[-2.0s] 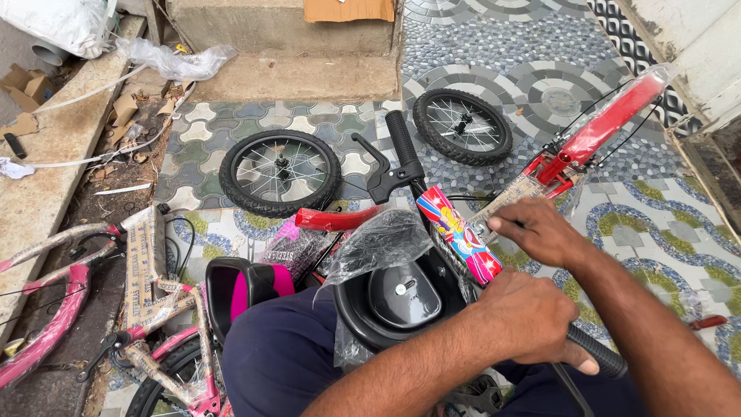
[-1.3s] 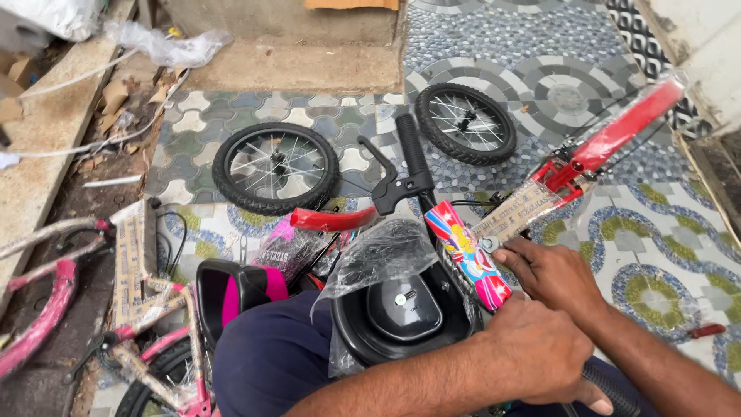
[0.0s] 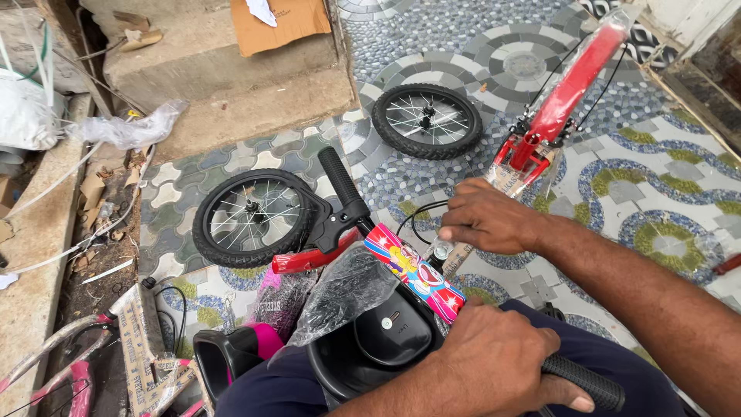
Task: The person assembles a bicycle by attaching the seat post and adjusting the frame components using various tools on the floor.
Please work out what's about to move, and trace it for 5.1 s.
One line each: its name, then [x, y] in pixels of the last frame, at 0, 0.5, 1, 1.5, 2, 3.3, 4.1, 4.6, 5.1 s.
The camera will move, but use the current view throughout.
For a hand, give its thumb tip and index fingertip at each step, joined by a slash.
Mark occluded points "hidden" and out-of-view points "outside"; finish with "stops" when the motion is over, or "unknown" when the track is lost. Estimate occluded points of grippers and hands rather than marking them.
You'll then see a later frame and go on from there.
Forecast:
red child's bicycle: [446, 249] [453, 229] [444, 248] [450, 232] [450, 226] [444, 246] [439, 245] [444, 238] [447, 225]
left hand: [587, 411]/[528, 368] [587, 409]/[530, 356] [584, 410]/[530, 361] [581, 403]/[530, 357] [580, 396]/[529, 350] [587, 401]/[532, 355] [583, 396]/[528, 352] [583, 400]/[529, 354] [580, 402]/[529, 353]
right hand: [443, 236]/[453, 236] [458, 254]/[469, 249] [448, 236]/[454, 231] [456, 233]/[461, 231] [451, 257]/[463, 240] [448, 240]/[448, 232] [449, 242]/[449, 227] [452, 235]/[451, 230] [452, 249]/[462, 241]

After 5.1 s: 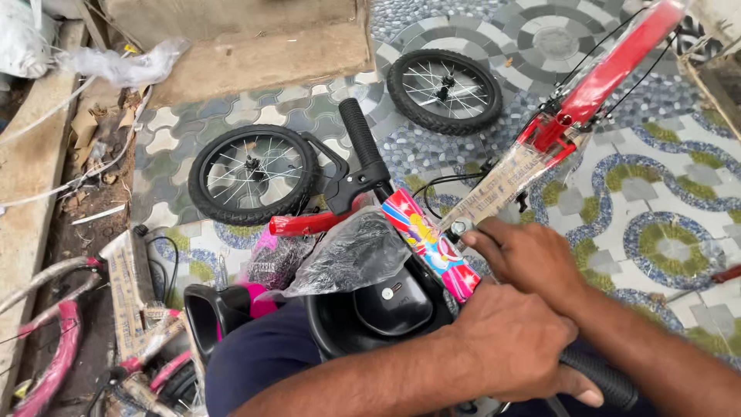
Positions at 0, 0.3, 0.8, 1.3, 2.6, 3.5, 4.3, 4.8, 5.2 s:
red child's bicycle: [468, 215] [464, 234] [468, 220] [461, 224] [455, 235] [456, 223] [464, 209] [457, 233] [465, 217]
left hand: [590, 405]/[539, 351] [595, 411]/[543, 355] [589, 405]/[538, 352] [593, 403]/[541, 353] [594, 402]/[541, 350] [594, 399]/[542, 348] [591, 390]/[539, 340] [591, 403]/[540, 351] [588, 398]/[537, 347]
right hand: [468, 240]/[479, 233] [466, 222]/[467, 219] [480, 237]/[486, 244] [468, 242]/[466, 211] [461, 224]/[467, 216] [468, 239]/[467, 209] [469, 238]/[491, 232] [469, 227]/[467, 215] [483, 221]/[485, 218]

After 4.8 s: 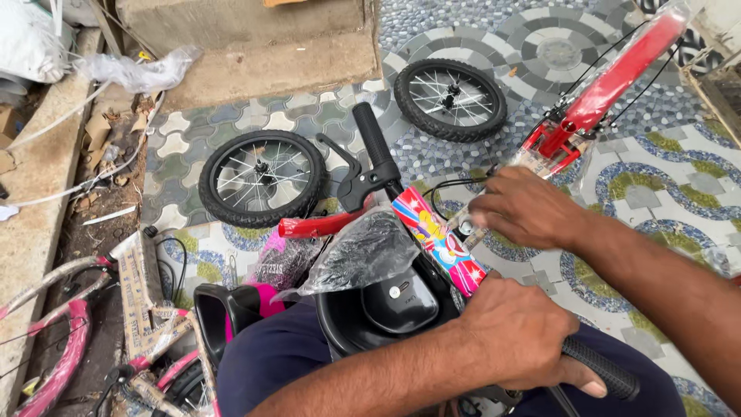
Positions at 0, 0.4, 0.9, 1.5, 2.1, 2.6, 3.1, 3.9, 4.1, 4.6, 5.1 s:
red child's bicycle: [465, 227] [474, 211] [474, 205] [467, 217] [466, 225] [474, 215] [474, 205] [474, 204] [472, 210] [472, 203] [466, 215]
left hand: [597, 398]/[546, 346] [594, 392]/[543, 342] [599, 392]/[548, 338] [597, 397]/[545, 345] [600, 401]/[548, 346] [589, 393]/[541, 344] [589, 390]/[538, 339] [586, 394]/[534, 339] [581, 389]/[534, 337] [588, 388]/[536, 334] [587, 392]/[540, 340]
right hand: [477, 222]/[475, 210] [492, 217]/[493, 213] [486, 230]/[502, 229] [477, 231]/[476, 200] [476, 216]/[479, 207] [492, 220]/[500, 224] [473, 229]/[490, 207] [479, 233]/[501, 235] [490, 212]/[499, 218] [482, 233]/[498, 232] [479, 229]/[474, 198]

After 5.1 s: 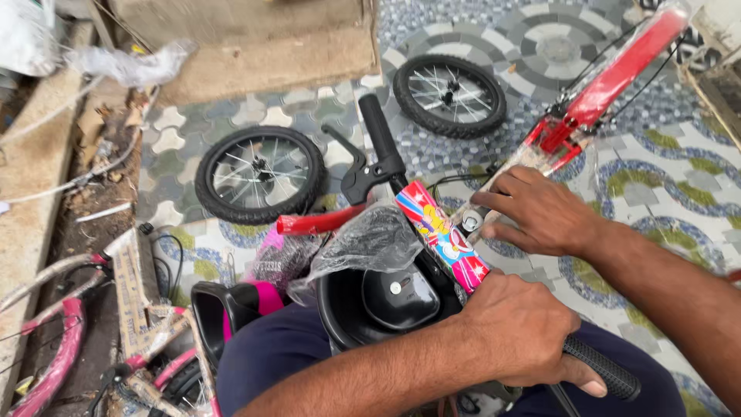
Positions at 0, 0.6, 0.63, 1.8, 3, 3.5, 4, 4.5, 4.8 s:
red child's bicycle: [470, 219] [470, 223] [470, 223] [481, 212] [482, 216] [481, 229] [480, 214] [475, 223] [477, 212]
left hand: [596, 399]/[547, 344] [592, 402]/[542, 347] [593, 402]/[543, 347] [594, 393]/[542, 340] [598, 402]/[536, 351] [595, 405]/[531, 355] [594, 393]/[538, 343] [594, 399]/[538, 346] [582, 389]/[526, 338]
right hand: [483, 233]/[477, 200] [475, 211]/[478, 204] [477, 216]/[477, 203] [500, 220]/[507, 219] [487, 237]/[496, 216] [478, 217]/[481, 209] [490, 226]/[503, 235] [485, 231]/[496, 207] [485, 212]/[495, 215]

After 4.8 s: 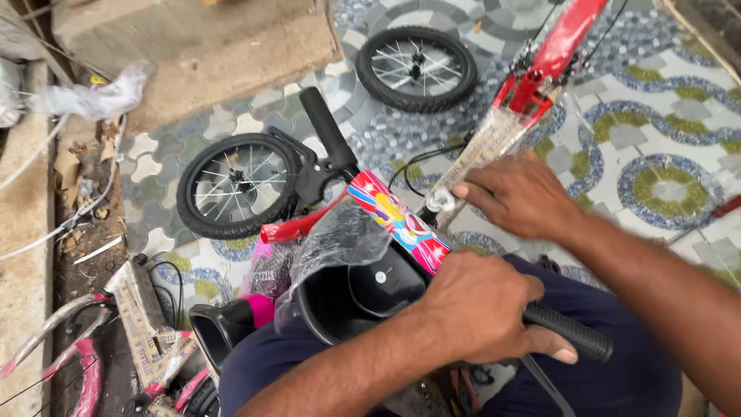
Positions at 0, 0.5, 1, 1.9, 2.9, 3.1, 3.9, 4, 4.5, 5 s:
left hand: [569, 363]/[512, 316] [567, 356]/[511, 311] [573, 366]/[516, 319] [569, 368]/[517, 315] [574, 368]/[518, 313] [571, 361]/[515, 312] [575, 366]/[522, 310] [573, 361]/[524, 306] [590, 342]/[551, 286] [595, 356]/[522, 319]
right hand: [457, 192]/[470, 192] [449, 203]/[471, 183] [443, 184]/[453, 177] [444, 192]/[450, 181] [446, 187]/[465, 178] [456, 204]/[456, 173] [449, 186]/[454, 175] [455, 205]/[449, 173] [477, 223]/[490, 225] [443, 187]/[448, 181]

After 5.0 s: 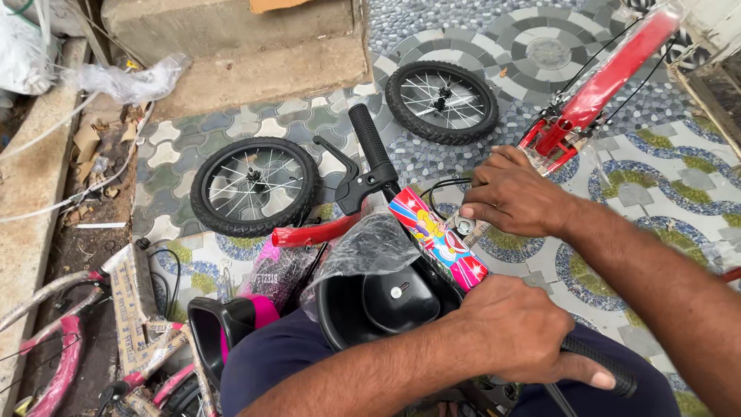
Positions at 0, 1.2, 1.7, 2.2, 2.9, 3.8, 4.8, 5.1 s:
red child's bicycle: [465, 227] [472, 215] [465, 227] [476, 215] [491, 239] [523, 366] [491, 233] [495, 233]
small steel wrench: [467, 220] [479, 221] [469, 225] [482, 226] [669, 345] [567, 381] hidden hidden
left hand: [607, 388]/[533, 348] [606, 389]/[538, 351] [608, 397]/[535, 351] [605, 399]/[528, 355] [593, 378]/[553, 321] outside/[287, 399] [424, 164]/[359, 117] [410, 155]/[377, 100]
right hand: [467, 214]/[471, 209] [488, 225]/[488, 209] [474, 231]/[462, 211] [485, 238]/[494, 221] [670, 361]/[683, 362] outside [524, 186]/[532, 184] [540, 177]/[546, 170]

